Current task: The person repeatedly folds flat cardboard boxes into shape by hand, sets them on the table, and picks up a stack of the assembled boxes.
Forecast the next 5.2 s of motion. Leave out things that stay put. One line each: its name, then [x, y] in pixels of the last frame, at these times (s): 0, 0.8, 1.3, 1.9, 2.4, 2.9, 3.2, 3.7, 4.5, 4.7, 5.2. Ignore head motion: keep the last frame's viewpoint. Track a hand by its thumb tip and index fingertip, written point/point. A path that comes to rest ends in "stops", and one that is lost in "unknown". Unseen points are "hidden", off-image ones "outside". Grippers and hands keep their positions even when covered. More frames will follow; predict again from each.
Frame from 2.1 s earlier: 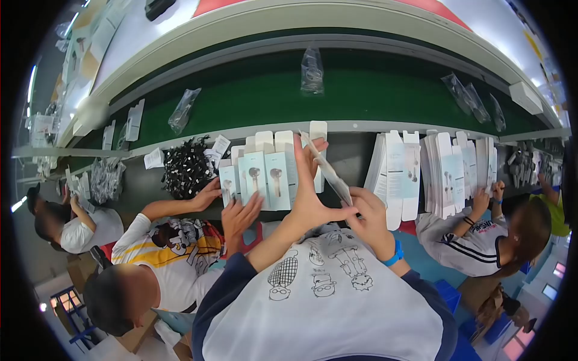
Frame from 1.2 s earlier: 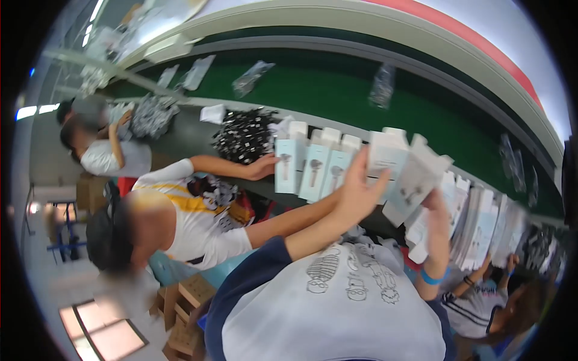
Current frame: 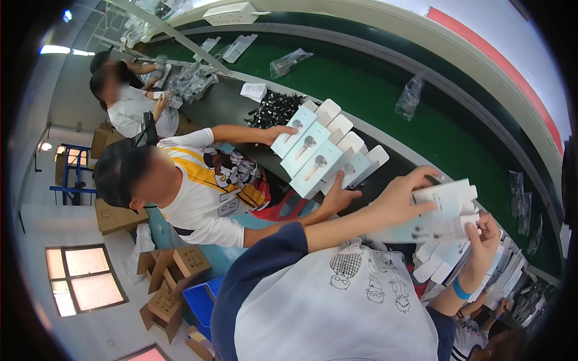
white and light blue cardboard box: [432, 215] [475, 239] [501, 282] [506, 303] [467, 317] [476, 292] [475, 250] [440, 199] [462, 157] stops
white and light blue cardboard box: [480, 266] [480, 266] [480, 266] [480, 266] [480, 266] [480, 266] [480, 266] [480, 266] [496, 265] [492, 266] [502, 279]
left hand: [431, 214]/[440, 192] [447, 241]/[448, 204] [440, 257]/[456, 240] [435, 292]/[465, 226] [433, 304]/[469, 232] [444, 275]/[471, 225] [426, 239]/[424, 204] [421, 200]/[413, 190] [460, 247]/[459, 218] [460, 266]/[467, 216] [461, 266]/[478, 226]
right hand: [466, 226]/[471, 230] [420, 249]/[443, 211] [471, 249]/[477, 217] [469, 298]/[455, 270] [460, 314]/[457, 279] [446, 274]/[469, 240] [444, 254]/[467, 236] [434, 258]/[444, 246] [467, 277]/[470, 278] [451, 273]/[471, 257] [486, 283]/[493, 252]

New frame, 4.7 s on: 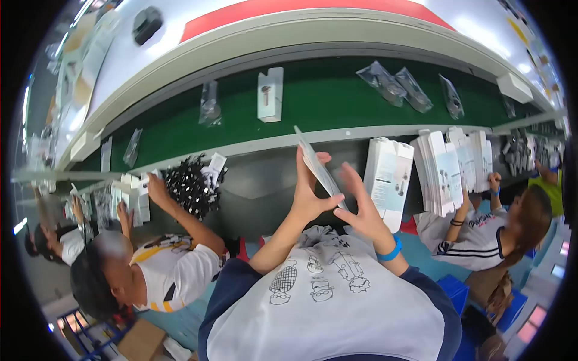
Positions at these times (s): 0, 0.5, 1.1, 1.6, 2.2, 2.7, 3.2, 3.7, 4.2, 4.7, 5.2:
white and light blue cardboard box: [320, 170] [307, 176] [316, 179] [311, 182] [344, 191] [356, 209] [321, 196] [291, 185] [312, 180] stops
white and light blue cardboard box: [392, 180] [392, 180] [392, 180] [392, 180] [392, 180] [392, 180] [392, 180] [392, 180] [405, 165] [398, 169] [397, 162]
left hand: [340, 194]/[300, 143] [333, 194]/[276, 146] [335, 198]/[288, 151] [344, 199]/[307, 158] [354, 212]/[336, 185] [367, 245]/[341, 155] [329, 224]/[312, 173] [296, 201]/[285, 192] [377, 192]/[340, 157] [398, 196]/[355, 144] [395, 177]/[363, 136]
right hand: [333, 210]/[342, 175] [367, 189]/[352, 148] [342, 178]/[340, 170] [337, 219]/[333, 161] [363, 171]/[344, 151] [382, 219]/[367, 206] [333, 220]/[325, 190] [394, 171]/[413, 157] [405, 190]/[408, 185] [385, 216]/[377, 169] [399, 159]/[402, 134]

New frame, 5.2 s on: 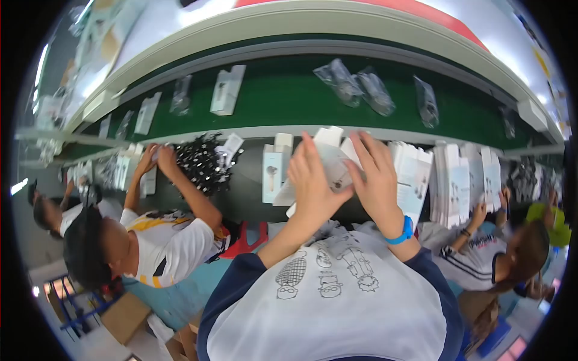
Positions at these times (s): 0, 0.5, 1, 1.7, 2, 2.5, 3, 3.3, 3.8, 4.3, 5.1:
white and light blue cardboard box: [275, 172] [275, 172] [275, 172] [275, 172] [275, 172] [275, 172] [293, 169] [288, 171] [311, 171] stops
white and light blue cardboard box: [325, 167] [342, 148] [377, 172] [397, 199] [399, 194] [405, 188] [338, 167] [380, 168] stops
white and light blue cardboard box: [413, 183] [413, 183] [413, 183] [413, 183] [413, 183] [413, 183] [413, 183] [494, 175] [484, 182] [487, 186] [522, 191]
left hand: [349, 182]/[305, 134] [360, 165]/[325, 126] [369, 190]/[367, 164] [383, 232]/[365, 145] [386, 231]/[364, 142] [397, 221]/[356, 142] [310, 175]/[290, 162] [311, 182]/[291, 169] [403, 195]/[371, 150] [414, 200]/[382, 147] [415, 190]/[394, 147]
right hand: [352, 163]/[356, 136] [355, 179]/[378, 128] [383, 162]/[372, 137] [396, 218]/[386, 200] [394, 231]/[386, 187] [398, 230]/[399, 167] [336, 198]/[336, 183] [417, 178]/[441, 171] [398, 203]/[404, 194] [399, 216]/[391, 179] [420, 179]/[420, 173]

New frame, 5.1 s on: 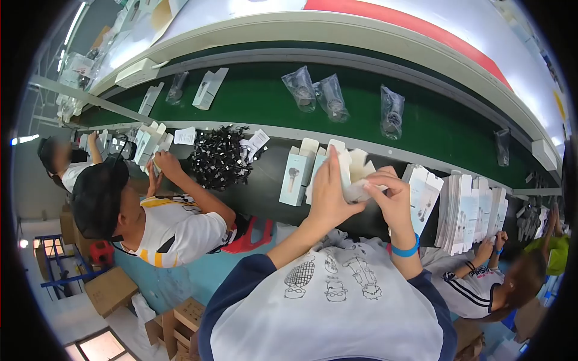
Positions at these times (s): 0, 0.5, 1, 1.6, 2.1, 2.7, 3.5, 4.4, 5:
white and light blue cardboard box: [350, 176] [372, 182] [392, 180] [389, 173] [399, 193] [416, 224] [418, 191] [435, 190] [435, 190]
white and light blue cardboard box: [423, 199] [423, 199] [423, 199] [423, 199] [423, 199] [423, 199] [423, 199] [419, 198] [409, 197]
left hand: [363, 199]/[331, 146] [276, 89]/[267, 91] [297, 93]/[294, 86] [389, 196]/[366, 154] [391, 214]/[386, 187] [405, 252]/[397, 175] [393, 217]/[390, 172] [420, 217]/[408, 179] [447, 231]/[425, 172]
right hand: [365, 186]/[364, 180] [364, 195]/[370, 177] [378, 194]/[387, 176] [404, 196]/[422, 151] [415, 187]/[400, 158] [432, 224]/[416, 211] [415, 217]/[425, 192] [445, 223]/[447, 220] [431, 236]/[436, 196]

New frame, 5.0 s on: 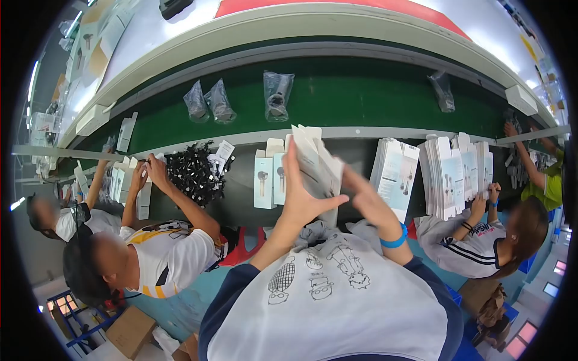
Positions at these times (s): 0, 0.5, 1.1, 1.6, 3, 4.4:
white and light blue cardboard box: [317, 171] [331, 160] [362, 173] [367, 195] [413, 157] [413, 157]
white and light blue cardboard box: [397, 177] [397, 177] [397, 177] [397, 177] [407, 166] [391, 164]
left hand: [346, 202]/[294, 140] [346, 181]/[302, 131] [369, 194]/[338, 148] [377, 224]/[355, 166] [373, 191]/[351, 156] [405, 180]/[382, 149]
right hand: [332, 212]/[332, 163] [350, 170]/[344, 160] [371, 180]/[376, 132] [391, 177]/[381, 169] [412, 195]/[416, 189] [390, 207]/[397, 151]

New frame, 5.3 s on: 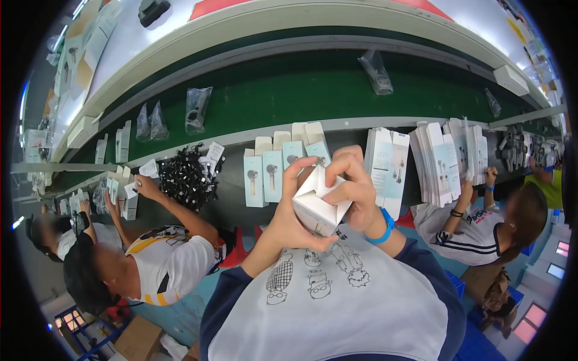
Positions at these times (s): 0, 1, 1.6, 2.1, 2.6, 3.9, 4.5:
white and light blue cardboard box: [322, 202] [307, 157] [307, 157] [307, 157] [307, 157] [307, 157] [293, 170]
white and light blue cardboard box: [390, 169] [394, 173] [337, 165] [326, 161] [330, 164] [363, 177] [321, 156]
left hand: [333, 237]/[310, 157] [251, 171]/[237, 170] [357, 198]/[314, 131] [355, 180]/[307, 127] [350, 174]/[332, 150] [364, 209]/[350, 149] [282, 168]/[263, 170]
right hand: [351, 233]/[323, 197] [400, 175]/[422, 169] [342, 217]/[339, 164] [354, 168]/[358, 144] [339, 211]/[358, 143] [374, 210]/[372, 162] [330, 171]/[342, 155]

